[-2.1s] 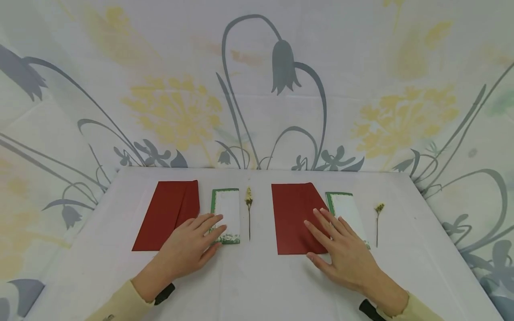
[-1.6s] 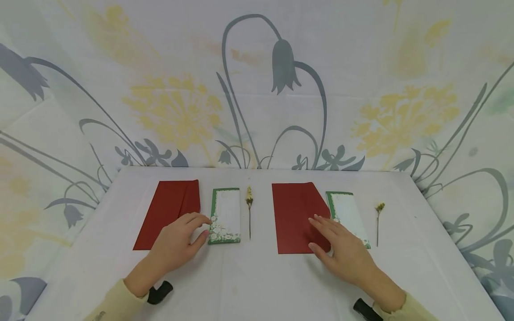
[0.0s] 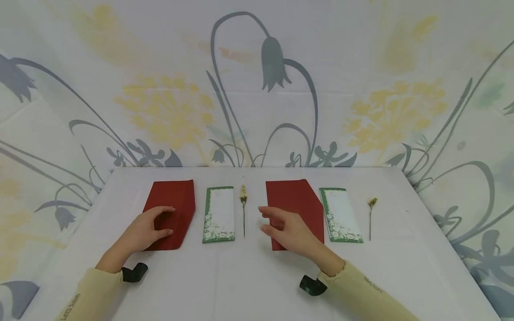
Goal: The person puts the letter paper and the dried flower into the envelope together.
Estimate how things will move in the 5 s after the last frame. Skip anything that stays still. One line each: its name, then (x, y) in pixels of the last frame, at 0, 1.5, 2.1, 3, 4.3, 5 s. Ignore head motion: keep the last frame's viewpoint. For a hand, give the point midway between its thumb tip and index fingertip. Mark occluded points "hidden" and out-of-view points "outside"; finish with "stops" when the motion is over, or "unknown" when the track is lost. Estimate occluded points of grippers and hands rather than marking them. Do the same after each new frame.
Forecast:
right hand: (263, 218) (197, 213) (185, 217) (184, 229) stops

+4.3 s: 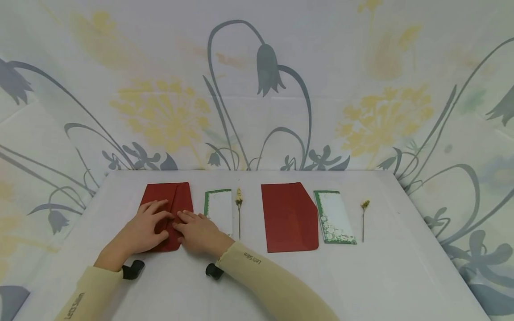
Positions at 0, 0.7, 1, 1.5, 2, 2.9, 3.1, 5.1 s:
right hand: (180, 232) (180, 231) (180, 231) (180, 224) (205, 201) (224, 206) (220, 209) (230, 210)

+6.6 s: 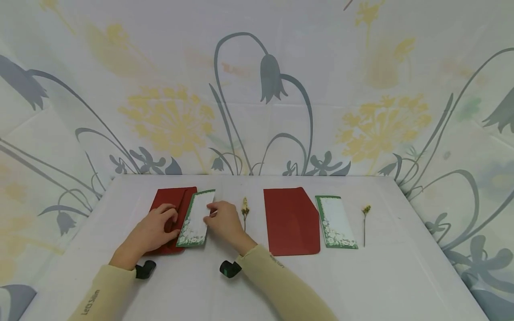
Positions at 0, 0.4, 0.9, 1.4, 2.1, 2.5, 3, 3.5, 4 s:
right hand: (209, 211) (208, 210) (205, 211) (203, 210) (198, 210) (200, 211) (199, 210) (197, 211) (197, 214)

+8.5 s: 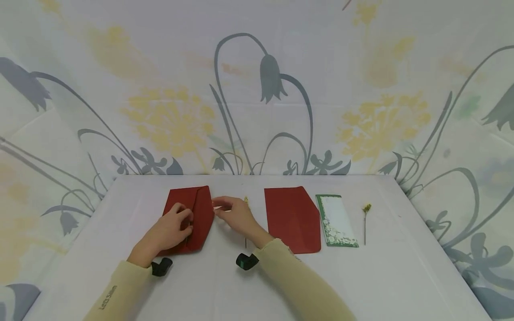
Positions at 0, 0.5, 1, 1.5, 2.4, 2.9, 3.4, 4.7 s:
dried flower sprig: (246, 219) (246, 219) (241, 220) (240, 220) (239, 220) (238, 219) (231, 214) (207, 205)
right hand: (217, 206) (243, 214) (244, 221) (239, 226) (244, 218) (244, 218) (233, 214) (207, 203)

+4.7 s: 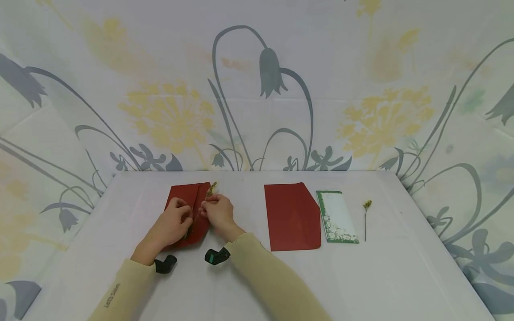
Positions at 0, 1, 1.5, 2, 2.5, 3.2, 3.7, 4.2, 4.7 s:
dried flower sprig: (206, 202) (205, 201) (203, 201) (194, 207) (194, 207) (193, 205) hidden hidden hidden
right hand: (206, 200) (206, 198) (204, 200) (196, 212) (201, 201) (200, 204) (197, 207) (199, 214) (197, 218)

